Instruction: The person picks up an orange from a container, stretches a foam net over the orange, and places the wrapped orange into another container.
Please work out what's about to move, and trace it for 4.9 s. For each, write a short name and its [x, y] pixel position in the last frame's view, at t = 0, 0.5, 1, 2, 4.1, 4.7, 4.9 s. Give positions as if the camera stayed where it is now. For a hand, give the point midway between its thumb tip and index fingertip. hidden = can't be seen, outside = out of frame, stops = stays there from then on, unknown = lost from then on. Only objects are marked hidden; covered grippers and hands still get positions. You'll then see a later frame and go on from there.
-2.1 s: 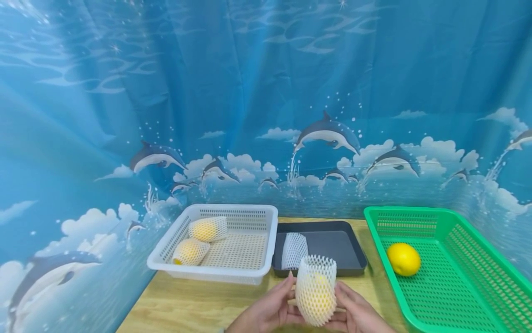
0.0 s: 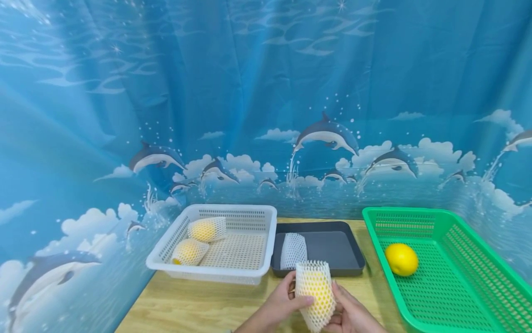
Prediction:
orange: [315, 294] [313, 298] [313, 300] [316, 309] [314, 305] [305, 288] [294, 270]
white foam net: [315, 295] [312, 297] [312, 299] [316, 304] [313, 301] [304, 288] [293, 270]
left hand: [309, 286] [305, 288] [306, 290] [310, 297] [308, 293] [299, 276] [286, 259]
right hand: [328, 286] [328, 285] [324, 288] [321, 294] [320, 292] [324, 273] [317, 262]

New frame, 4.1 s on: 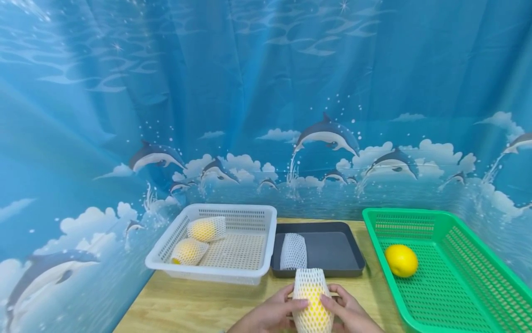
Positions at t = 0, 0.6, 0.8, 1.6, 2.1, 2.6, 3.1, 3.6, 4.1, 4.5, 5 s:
orange: [313, 306] [306, 288] [295, 271] [222, 202] [211, 197] [227, 204] [235, 216] [240, 225] [241, 230] [246, 233] [246, 233]
white foam net: [313, 302] [305, 288] [295, 271] [220, 201] [205, 196] [224, 199] [240, 215] [245, 224] [246, 229] [249, 234] [249, 234]
left hand: [308, 294] [299, 277] [286, 260] [208, 199] [199, 195] [217, 196] [239, 214] [243, 224] [243, 227] [245, 227] [247, 221]
right hand: [320, 293] [324, 273] [317, 263] [267, 260] [256, 262] [258, 265] stops

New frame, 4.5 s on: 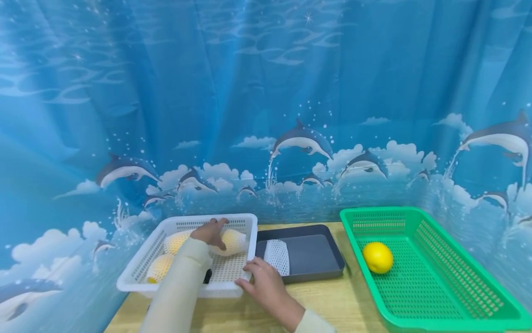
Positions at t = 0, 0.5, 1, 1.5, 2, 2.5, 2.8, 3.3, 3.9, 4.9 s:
left hand: [226, 236] [227, 230] [229, 226] [250, 230] [286, 237] [335, 259] [363, 282] [382, 293] [385, 294] [385, 296]
right hand: [238, 276] [240, 277] [258, 274] [307, 270] [343, 263] [365, 238] [368, 225] [377, 230] [373, 246] [372, 238]

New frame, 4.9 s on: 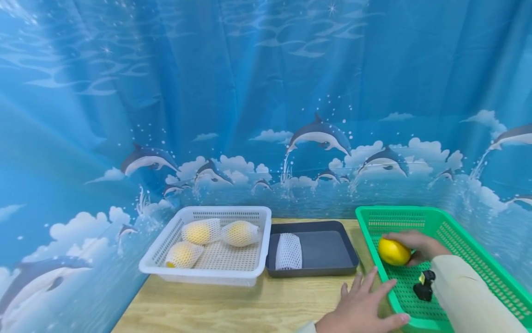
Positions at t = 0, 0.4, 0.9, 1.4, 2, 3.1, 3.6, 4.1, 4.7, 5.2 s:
orange: [394, 250] [397, 241] [400, 240] [394, 244] [377, 248] [325, 276] [319, 292] [316, 306] [314, 313] [312, 312]
left hand: [401, 296] [402, 297] [401, 298] [394, 294] [351, 242] [322, 264] [316, 279] [313, 297] [313, 306] [311, 304]
right hand: [388, 237] [393, 226] [394, 228] [386, 233] [370, 238] [324, 269] [321, 282] [319, 300] [317, 308] [316, 293]

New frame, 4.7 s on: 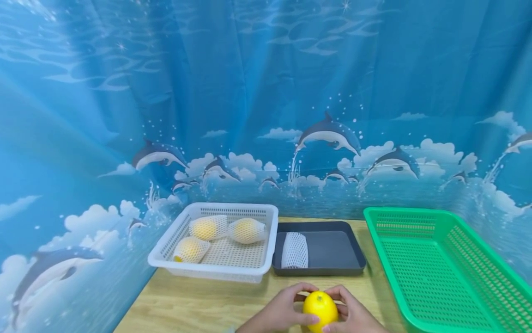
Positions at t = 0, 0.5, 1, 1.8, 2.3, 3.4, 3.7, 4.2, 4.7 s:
white foam net: [295, 250] [295, 250] [295, 250] [295, 250] [295, 249] [300, 240] [303, 238] [310, 252] [316, 272]
left hand: [318, 305] [317, 304] [315, 303] [313, 305] [312, 305] [313, 305] [311, 305] [304, 287] [284, 249]
right hand: [322, 308] [322, 293] [304, 250] [296, 252] [300, 259] [309, 246] [312, 245] [322, 259] [330, 276]

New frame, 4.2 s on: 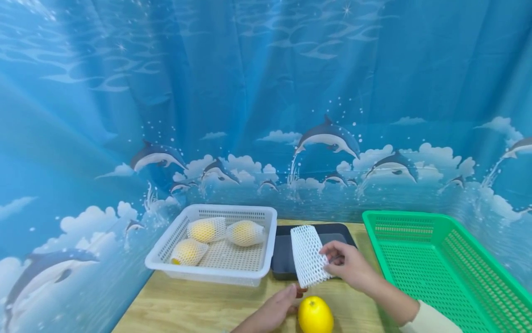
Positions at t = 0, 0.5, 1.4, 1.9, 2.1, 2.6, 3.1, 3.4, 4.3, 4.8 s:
white foam net: [310, 255] [316, 275] [317, 293] [320, 281] [316, 277] [306, 277] [305, 271] [314, 276] [314, 291] [315, 298]
left hand: [303, 290] [283, 252] [299, 268] [298, 264] [300, 261] [304, 269] [301, 273] [296, 273] [299, 292] [300, 298]
right hand: [321, 262] [329, 280] [327, 284] [331, 260] [322, 265] [317, 264] [320, 271] [321, 279] [327, 299] [330, 308]

